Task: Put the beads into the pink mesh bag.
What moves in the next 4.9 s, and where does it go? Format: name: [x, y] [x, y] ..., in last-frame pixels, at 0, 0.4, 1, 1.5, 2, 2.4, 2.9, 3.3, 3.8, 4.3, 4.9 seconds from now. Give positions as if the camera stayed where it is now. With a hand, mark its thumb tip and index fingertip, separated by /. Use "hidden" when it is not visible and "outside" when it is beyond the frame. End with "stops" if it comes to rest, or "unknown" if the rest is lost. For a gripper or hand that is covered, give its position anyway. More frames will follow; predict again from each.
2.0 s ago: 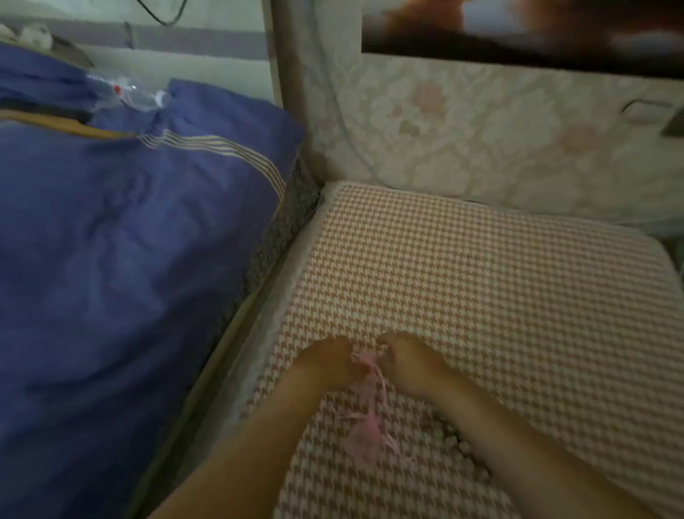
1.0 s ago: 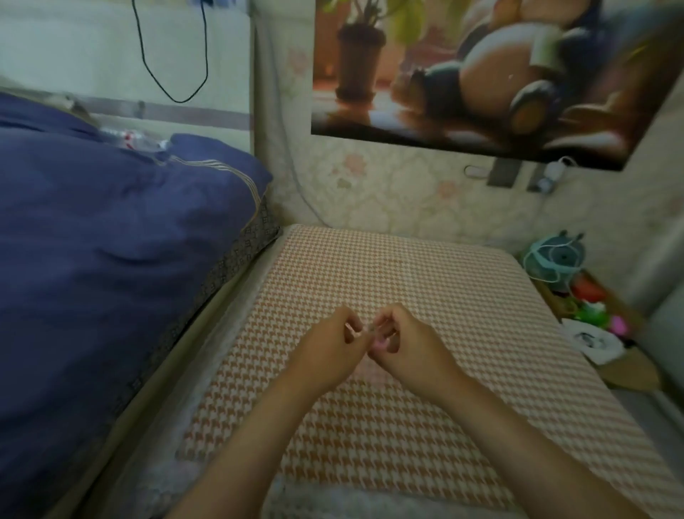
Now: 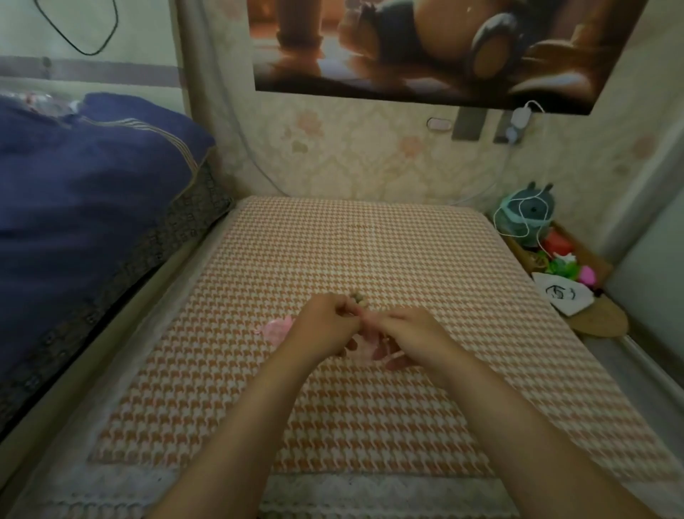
pink mesh drawstring bag: [368, 345] [366, 347] [349, 350] [363, 376] [347, 368] [345, 354] [344, 341] [352, 340] [348, 344] stops
left hand: [357, 320]/[366, 320] [355, 317]/[354, 322] [336, 322]/[342, 324] [344, 343]/[359, 358] [350, 337]/[336, 341] [348, 312]/[330, 334] [334, 335]/[340, 327] [345, 329]/[347, 331] [340, 328]/[349, 323] [336, 320]/[343, 322] [344, 324]/[351, 319]
right hand: [363, 313]/[362, 332] [358, 323]/[351, 328] [358, 328]/[343, 336] [358, 358]/[355, 353] [357, 349]/[358, 346] [364, 342]/[349, 328] [387, 343]/[385, 337] [393, 335]/[390, 334] [339, 327]/[339, 322] [391, 302]/[384, 301] [383, 329]/[381, 327]

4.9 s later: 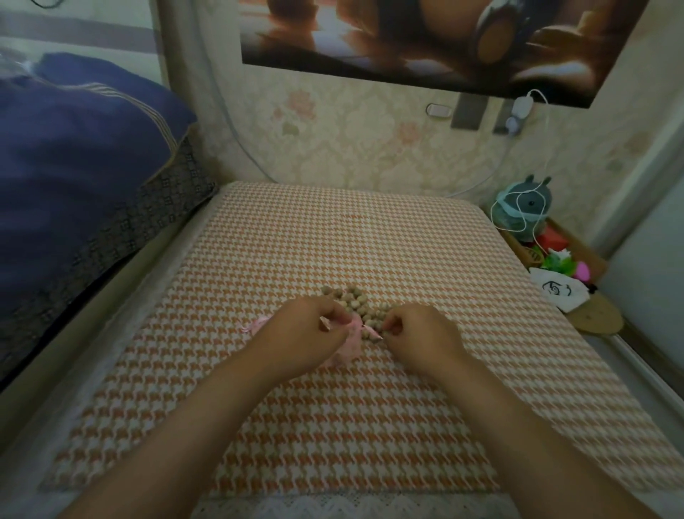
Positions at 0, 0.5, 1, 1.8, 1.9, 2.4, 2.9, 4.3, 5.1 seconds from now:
pink mesh drawstring bag: [347, 341] [345, 343] [344, 339] [348, 349] [347, 349] [354, 338] [372, 342] stops
left hand: [347, 321]/[354, 316] [338, 323]/[350, 317] [335, 317]/[347, 314] [343, 326]/[354, 324] [341, 327]/[355, 322] [335, 302]/[343, 298] [329, 322]/[340, 315] [346, 327]/[352, 322] [383, 310]/[385, 312]
right hand: [385, 326]/[383, 323] [342, 317]/[338, 309] [370, 331]/[370, 330] [344, 320]/[343, 315] [341, 323]/[340, 316] [376, 313]/[362, 318] [386, 310]/[385, 327] [389, 312]/[373, 317] [392, 313]/[377, 317]

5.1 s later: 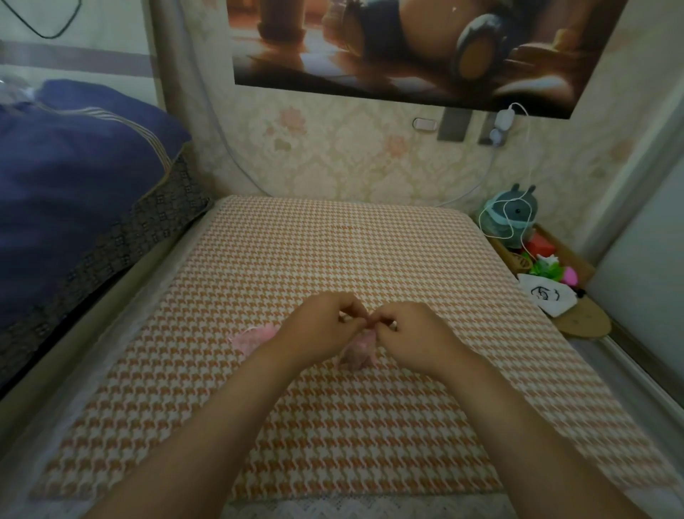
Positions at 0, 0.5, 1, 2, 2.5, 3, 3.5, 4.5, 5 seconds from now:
pink mesh drawstring bag: [359, 348] [360, 347] [353, 344] [351, 343] [352, 345] [349, 348] [353, 338] [372, 336] [372, 336]
small wooden bead: hidden hidden hidden hidden hidden hidden [333, 303] [358, 293] [372, 306]
left hand: [367, 319]/[369, 320] [355, 323]/[364, 325] [351, 325]/[360, 322] [347, 319]/[355, 317] [355, 323]/[358, 316] [350, 320]/[358, 316] [334, 305]/[341, 297] [360, 295]/[360, 293] [372, 306]/[373, 300]
right hand: [376, 321]/[363, 325] [389, 329]/[386, 333] [376, 326]/[379, 322] [390, 307]/[386, 303] [394, 327]/[393, 325] [349, 318]/[347, 312] [366, 308]/[360, 323] [383, 308]/[383, 326] [386, 309]/[381, 324]

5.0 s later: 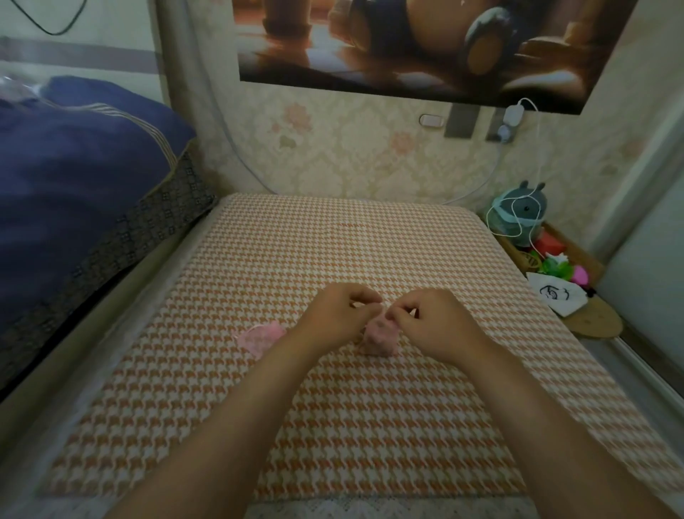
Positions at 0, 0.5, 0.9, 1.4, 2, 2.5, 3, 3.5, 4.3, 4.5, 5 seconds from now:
pink mesh drawstring bag: [379, 335] [384, 339] [386, 339] [388, 343] [348, 328] [323, 334] [321, 333] [321, 337] [348, 341] stops
small wooden bead: hidden hidden hidden hidden hidden [348, 320] [329, 293] [327, 308] hidden hidden hidden
small wooden bead: hidden hidden hidden hidden hidden hidden hidden hidden hidden [362, 289] [344, 310]
left hand: [379, 304]/[380, 298] [352, 340]/[366, 342] [359, 338]/[362, 332] [396, 317]/[395, 313] [335, 300]/[346, 301] [309, 318]/[323, 316] [309, 316]/[327, 306] [318, 312]/[328, 306] [343, 320]/[349, 312] [343, 319]/[349, 310] [338, 317]/[345, 310]
right hand: [394, 308]/[388, 323] [403, 311]/[396, 328] [401, 309]/[400, 328] [405, 315]/[393, 323] [388, 301]/[371, 300] [348, 325]/[342, 323] [331, 295]/[331, 286] [331, 309]/[323, 309] [361, 324]/[358, 323] [363, 289]/[363, 282] [344, 311]/[342, 309]

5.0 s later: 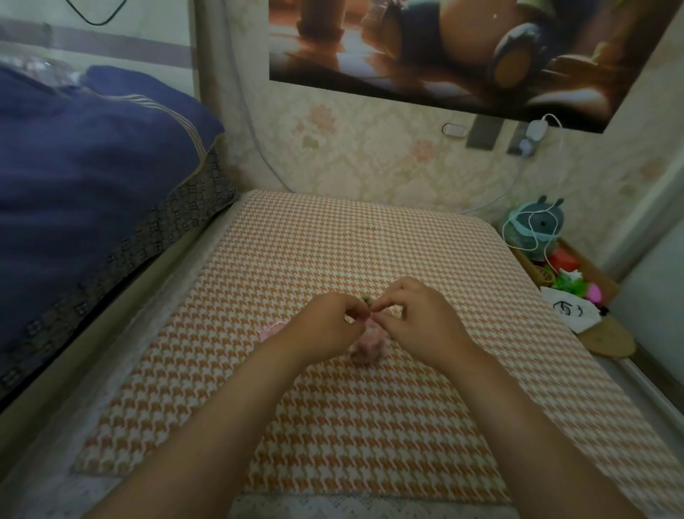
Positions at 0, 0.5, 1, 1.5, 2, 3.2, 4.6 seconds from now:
small wooden bead: hidden [399, 329] [394, 302] [374, 312] hidden hidden hidden
left hand: [365, 318]/[371, 311] [374, 316]/[378, 309] [372, 317]/[377, 311] [368, 316]/[379, 310] [352, 303]/[362, 296] [372, 295]/[376, 296] [387, 303]/[385, 300]
right hand: [371, 312]/[369, 310] [400, 331]/[397, 329] [395, 303]/[393, 301] [374, 314]/[373, 316] [384, 309]/[379, 317] [389, 311]/[388, 322] [391, 310]/[381, 318]

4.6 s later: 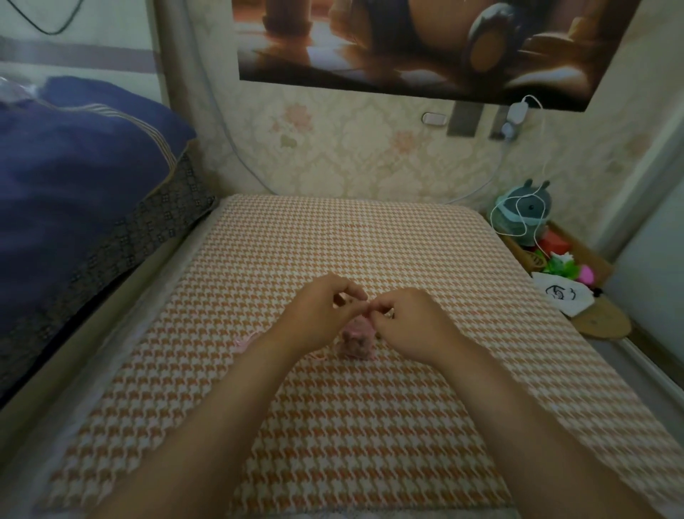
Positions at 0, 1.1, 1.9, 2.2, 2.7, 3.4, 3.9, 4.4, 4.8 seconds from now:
left hand: [367, 303]/[366, 300] [346, 311]/[356, 311] [346, 312]/[358, 309] [351, 311]/[357, 307] [348, 313]/[357, 315] [342, 309]/[361, 306] [342, 309]/[358, 304] [368, 341]/[366, 315] [371, 344]/[367, 322]
right hand: [372, 310]/[363, 319] [382, 327]/[379, 328] [362, 306]/[356, 302] [397, 310]/[390, 304] [391, 324]/[388, 320] [349, 312]/[347, 307] [367, 318]/[352, 313] stops

